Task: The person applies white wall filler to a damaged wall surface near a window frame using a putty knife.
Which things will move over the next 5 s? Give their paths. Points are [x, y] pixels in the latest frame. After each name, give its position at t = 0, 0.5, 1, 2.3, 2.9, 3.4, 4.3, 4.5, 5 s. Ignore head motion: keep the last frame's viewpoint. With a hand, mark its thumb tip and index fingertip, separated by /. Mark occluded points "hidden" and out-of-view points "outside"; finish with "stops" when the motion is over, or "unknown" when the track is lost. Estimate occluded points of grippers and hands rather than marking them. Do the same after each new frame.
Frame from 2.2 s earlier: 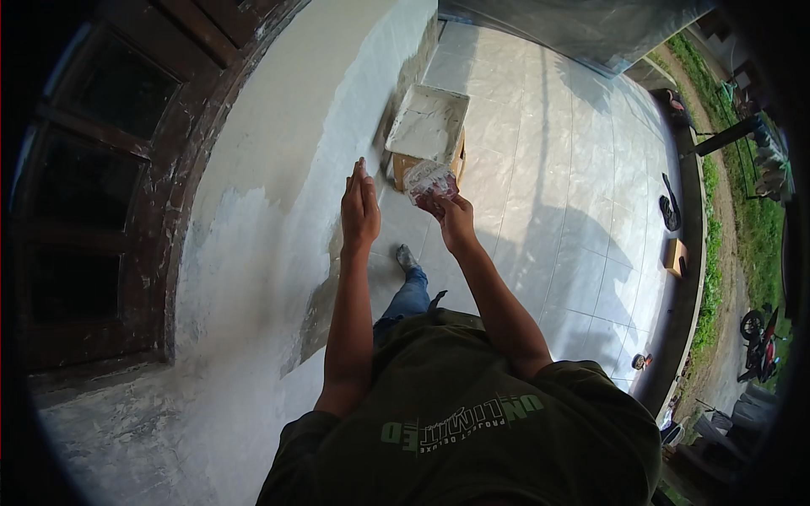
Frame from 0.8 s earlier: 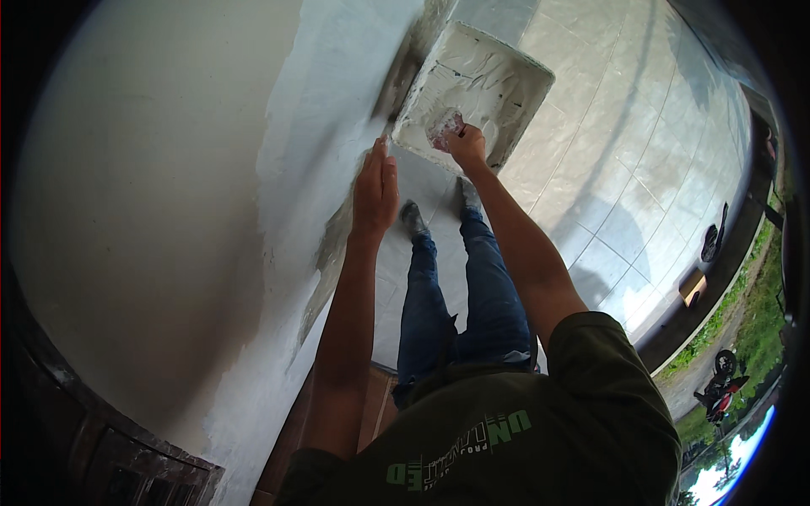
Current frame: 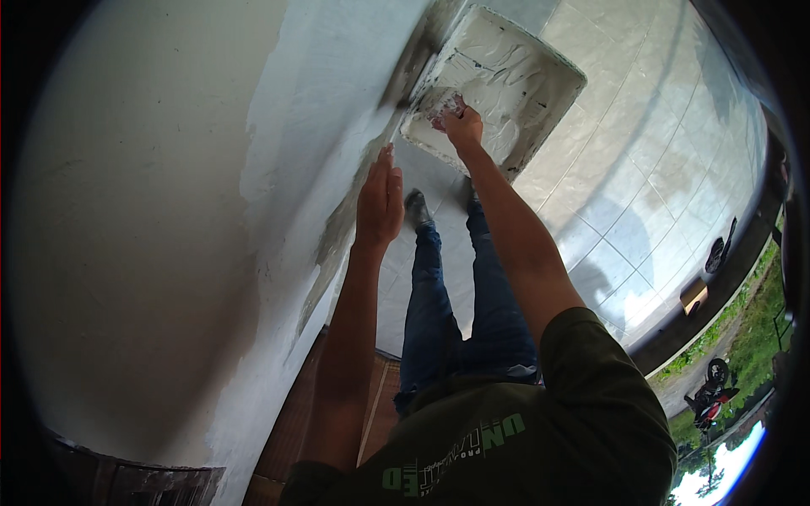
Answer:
red putty scraper coated in white filler: [442, 108] [429, 131] [358, 258] [345, 463] [299, 453] [244, 437] [229, 416] [229, 407] [231, 398]
left hand: [394, 170]/[390, 146] [374, 221]/[365, 190] [308, 362]/[280, 331] [306, 480]/[288, 482] [271, 470]/[256, 473] [245, 464]/[226, 467] [235, 453]/[213, 450] stops
right hand: [443, 111]/[452, 117] [432, 131]/[426, 115] [377, 272]/[357, 241] [356, 465]/[347, 459] [307, 451]/[301, 449] [256, 433]/[255, 430] [239, 414]/[243, 408] [239, 404]/[236, 400] [243, 396]/[233, 395]

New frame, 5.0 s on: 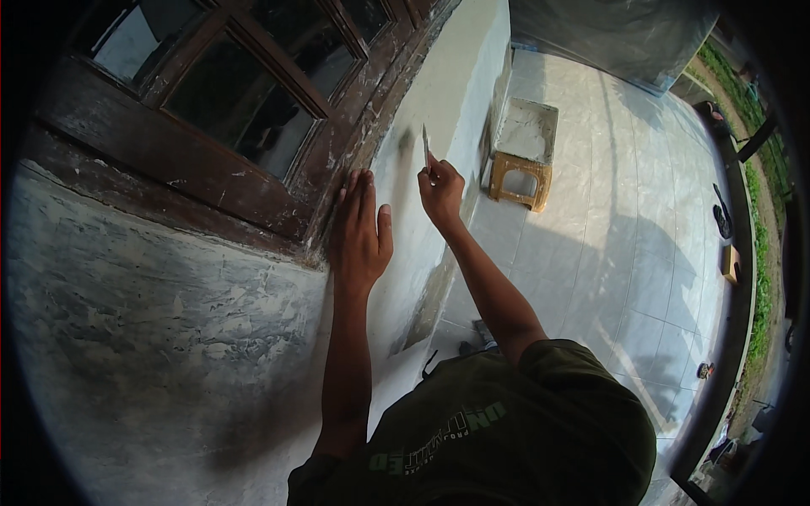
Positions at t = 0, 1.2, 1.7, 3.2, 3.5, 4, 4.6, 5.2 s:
red putty scraper coated in white filler: [427, 148] [398, 159] [392, 170] [394, 180] [398, 155] [395, 172] [391, 204] [429, 144]
left hand: [383, 208]/[368, 177] [385, 185]/[374, 158] [382, 184]/[370, 157] stops
right hand: [424, 173]/[426, 154] [399, 182]/[402, 165] [391, 197]/[395, 175] [399, 211]/[397, 185] [397, 180]/[398, 160] [395, 199]/[394, 177] [398, 222]/[397, 201] [428, 167]/[430, 150]

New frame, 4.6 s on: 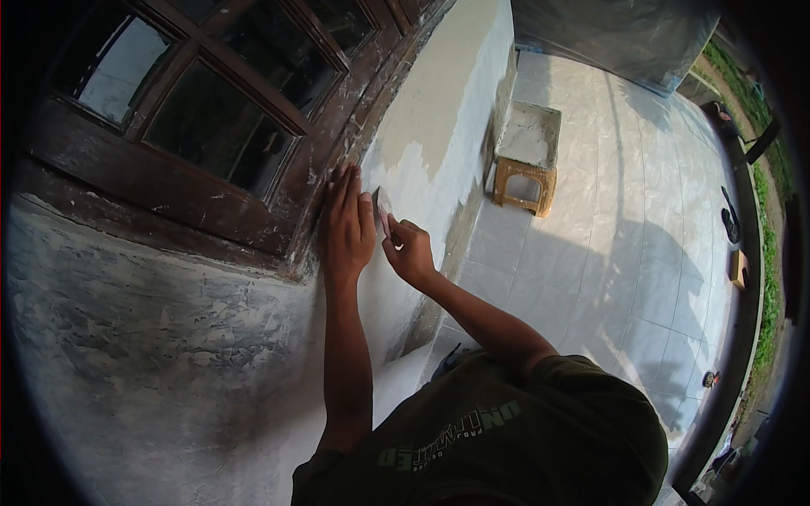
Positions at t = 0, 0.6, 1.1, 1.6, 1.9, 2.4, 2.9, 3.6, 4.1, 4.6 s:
red putty scraper coated in white filler: [385, 213] [424, 151] [423, 143] [416, 139] [377, 200] [379, 204] [413, 126] [428, 126] [424, 133] [414, 137]
right hand: [391, 231]/[390, 209] [422, 175]/[425, 157] [421, 168]/[423, 148] [412, 167]/[414, 146] [382, 229]/[379, 203] [386, 233]/[383, 208] [413, 149]/[414, 131] [425, 148]/[426, 132] [419, 159]/[419, 142] [406, 169]/[407, 147]

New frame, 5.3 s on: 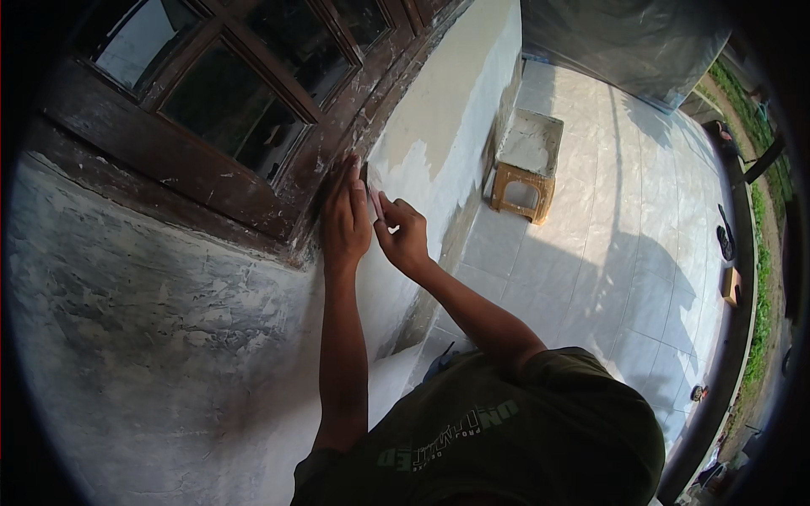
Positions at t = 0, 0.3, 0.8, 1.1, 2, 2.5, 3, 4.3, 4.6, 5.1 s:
red putty scraper coated in white filler: [375, 190] [411, 138] [401, 139] [400, 151] [385, 193] [400, 145] [429, 130] [373, 202] [402, 139] [386, 152]
right hand: [387, 201]/[384, 178] [411, 166]/[411, 148] [400, 170]/[402, 151] [402, 184]/[402, 161] [393, 217]/[391, 193] [401, 172]/[403, 151] [423, 158]/[422, 142] [385, 223]/[381, 200] [398, 172]/[399, 151] [387, 189]/[388, 165]

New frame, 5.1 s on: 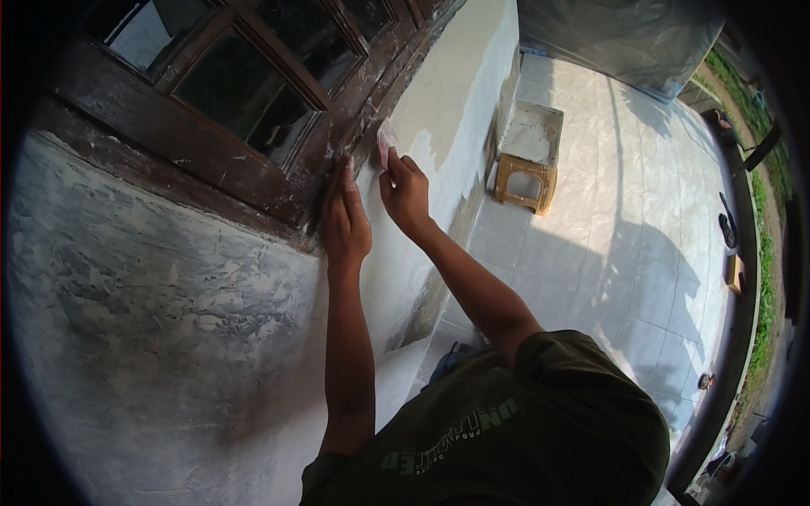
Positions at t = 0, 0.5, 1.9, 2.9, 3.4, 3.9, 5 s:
red putty scraper coated in white filler: [386, 143] [394, 149] [424, 121] [429, 120] [428, 118] [439, 224] [553, 127]
right hand: [388, 180]/[389, 156] [394, 179]/[395, 159] [417, 149]/[418, 134] [421, 146]/[423, 135] [421, 145]/[423, 128] [442, 235]/[435, 236] [555, 129]/[552, 130]

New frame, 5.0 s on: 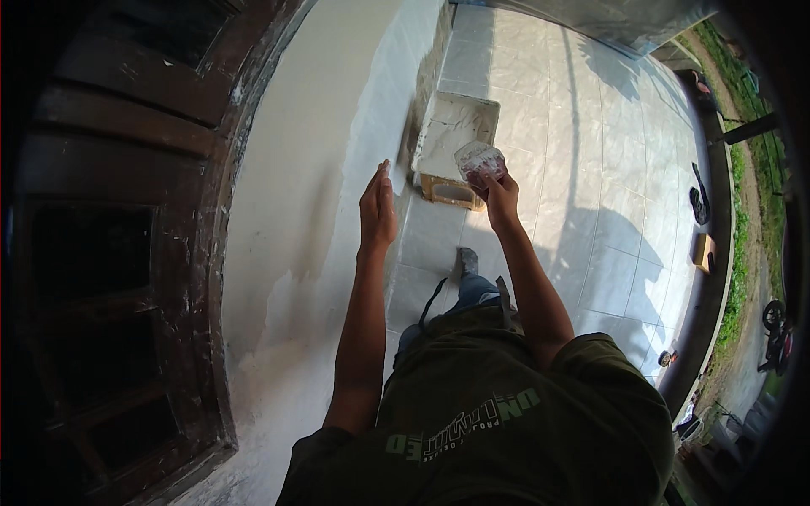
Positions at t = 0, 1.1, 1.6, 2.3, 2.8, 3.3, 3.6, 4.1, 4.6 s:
red putty scraper coated in white filler: [480, 164] [432, 168] [433, 171] [412, 172] [368, 276] [324, 338] [306, 327] [253, 332] [256, 312]
left hand: [383, 180]/[386, 163] [398, 195]/[398, 192] [398, 203]/[397, 199] [376, 223]/[375, 205] [322, 346]/[309, 311] [271, 421]/[241, 401] [244, 413]/[220, 389] [231, 388]/[218, 357] [243, 377]/[229, 350]
right hand: [482, 172]/[480, 166] [432, 170]/[437, 171] [429, 170]/[429, 171] [422, 179]/[415, 174] [380, 284]/[368, 272] [335, 352]/[327, 337] [315, 342]/[308, 330] [270, 349]/[259, 336] [270, 330]/[266, 323]

